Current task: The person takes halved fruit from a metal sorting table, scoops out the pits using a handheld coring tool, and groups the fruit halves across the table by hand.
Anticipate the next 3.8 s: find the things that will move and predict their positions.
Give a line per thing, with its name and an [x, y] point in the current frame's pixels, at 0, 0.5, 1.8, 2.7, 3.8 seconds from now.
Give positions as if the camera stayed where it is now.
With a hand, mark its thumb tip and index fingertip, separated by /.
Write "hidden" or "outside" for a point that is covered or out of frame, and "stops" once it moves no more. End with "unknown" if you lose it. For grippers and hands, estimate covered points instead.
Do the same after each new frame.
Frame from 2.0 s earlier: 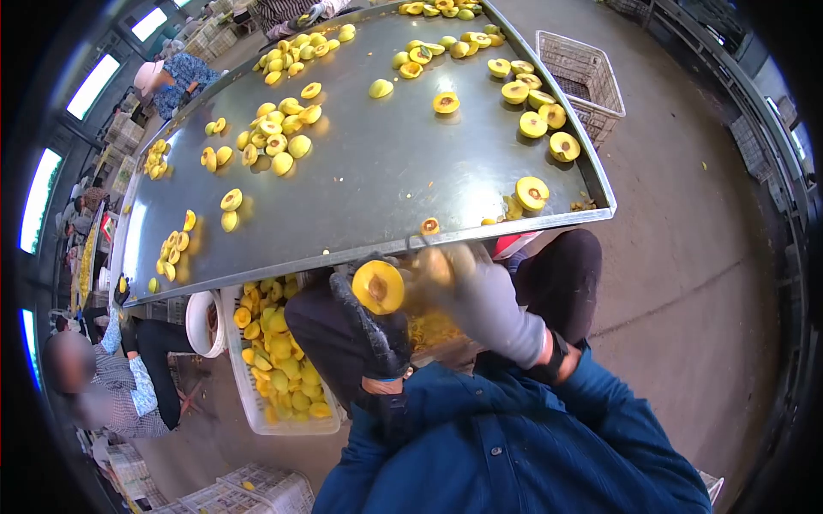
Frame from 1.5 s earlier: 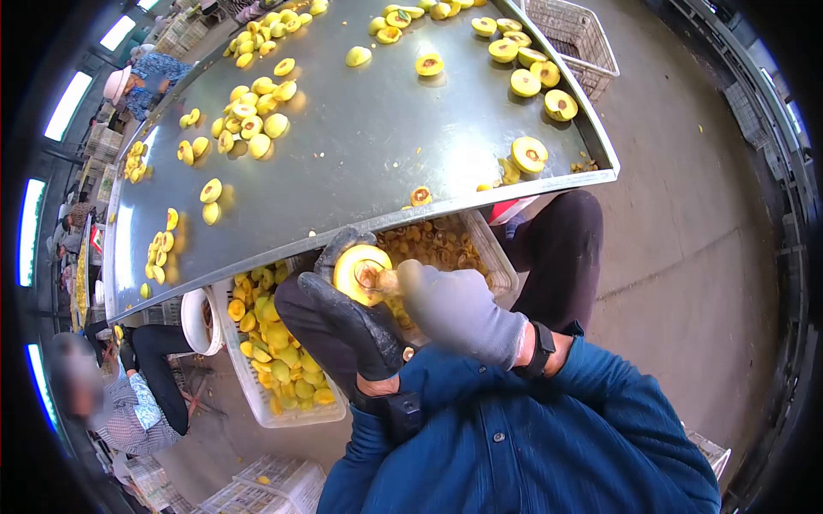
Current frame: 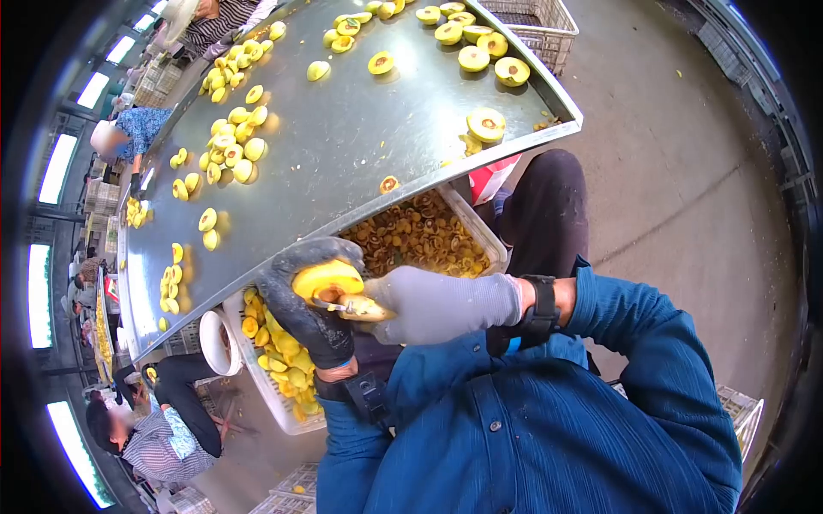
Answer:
wooden-handled coring tool: [352, 307] [376, 294] [433, 290] [379, 189] [348, 288]
yellow peach half: [327, 281] [351, 268] hidden hidden hidden
yellow peach half: [207, 220] [207, 220] [200, 216] [320, 211] [278, 288]
left hand: [261, 283]/[325, 256] [330, 267]/[331, 242] [210, 217]/[195, 222] [332, 240]/[319, 197] [253, 296]/[292, 256]
right hand: [368, 334]/[362, 323] [395, 337]/[392, 339] [420, 295]/[440, 291] [365, 223]/[366, 220] [362, 305]/[366, 284]

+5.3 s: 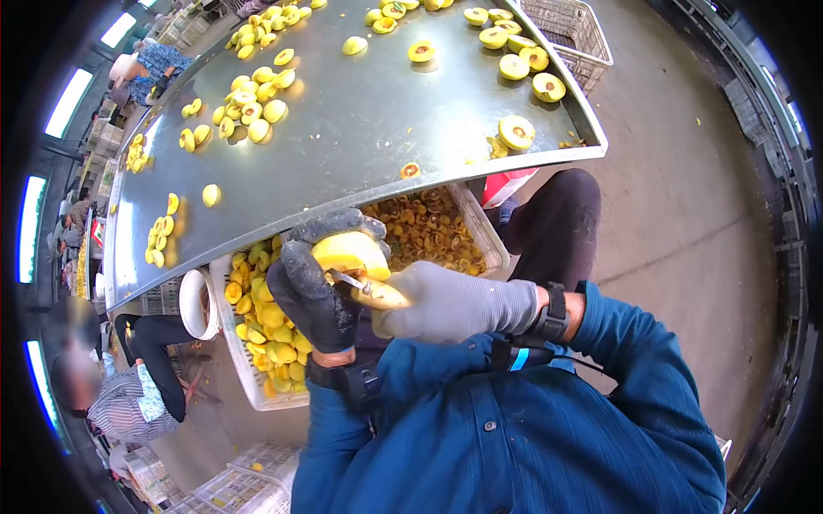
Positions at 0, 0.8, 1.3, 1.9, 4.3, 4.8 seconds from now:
wooden-handled coring tool: [370, 292] [401, 265] [376, 257] [452, 266] hidden hidden
yellow peach half: [350, 257] [316, 251] [319, 259] hidden hidden hidden
bunch of peach halves: [255, 104] [255, 104] [255, 104] [255, 104] hidden [407, 167]
left hand: [284, 246]/[347, 227] [316, 257]/[293, 239] [296, 265]/[301, 248] [246, 342]/[241, 343] unknown
right hand: [384, 323]/[385, 319] [411, 274]/[415, 270] [389, 265]/[397, 257] [456, 280]/[466, 270] unknown

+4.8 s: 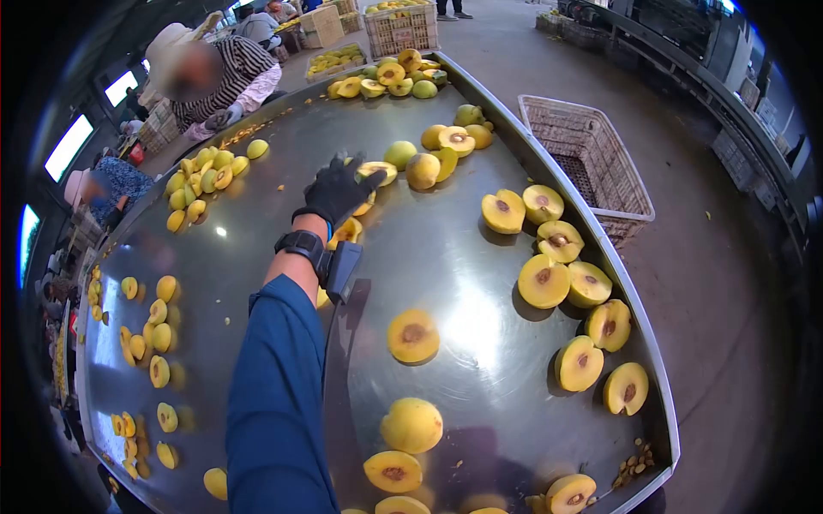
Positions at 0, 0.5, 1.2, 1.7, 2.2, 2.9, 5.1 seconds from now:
greenish peach half: [319, 296] [319, 296] [319, 296] [327, 385] hidden hidden hidden
orange-yellow peach half: [413, 337] [471, 398] [547, 470] stops
yellow-green peach half: hidden hidden [459, 446] [438, 450] stops
yellow peach half: [167, 416] [167, 416] [167, 416] [167, 416] [167, 416] [177, 419] [125, 451]
yellow-green peach half: [167, 455] [167, 455] [167, 455] [167, 455] [167, 455] [167, 455] [157, 436]
yellow peach half: [411, 425] [411, 425] [492, 495] stops

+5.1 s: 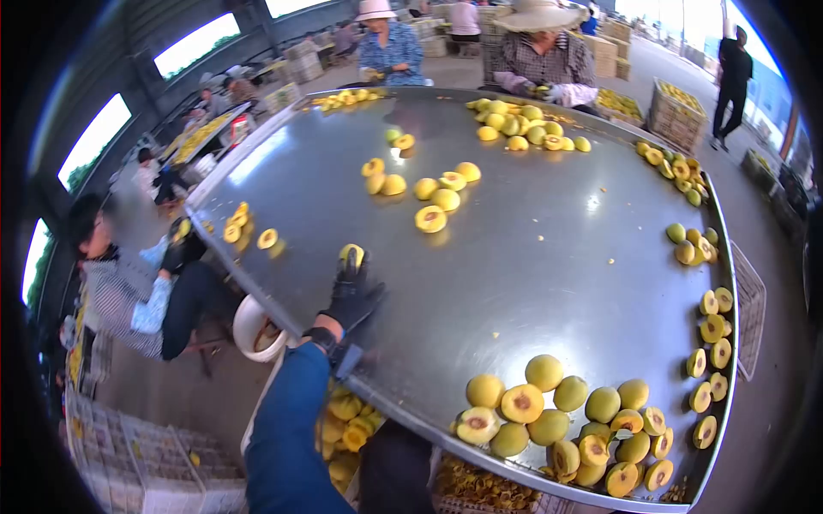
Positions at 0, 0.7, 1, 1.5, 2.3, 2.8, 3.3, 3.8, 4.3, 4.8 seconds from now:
wooden-handled coring tool: hidden [564, 331] [574, 331] [572, 325] outside outside outside outside outside outside
pale peach half: [477, 425] [477, 425] [477, 425] [477, 425] [494, 385] outside outside outside outside outside
yellow-green peach half: [351, 256] [358, 250] [336, 256] [306, 265] hidden hidden hidden hidden hidden hidden
cluster of yellow peach halves: [444, 193] [446, 191] [357, 188] [286, 219] stops
left hand: [384, 287]/[370, 251] [509, 186]/[504, 167] [396, 179]/[397, 172] [344, 260]/[349, 250] [506, 425]/[499, 377] outside outside outside outside outside
right hand: outside [557, 332]/[556, 322] [563, 334]/[567, 323] [554, 331]/[565, 322] outside outside outside outside outside outside

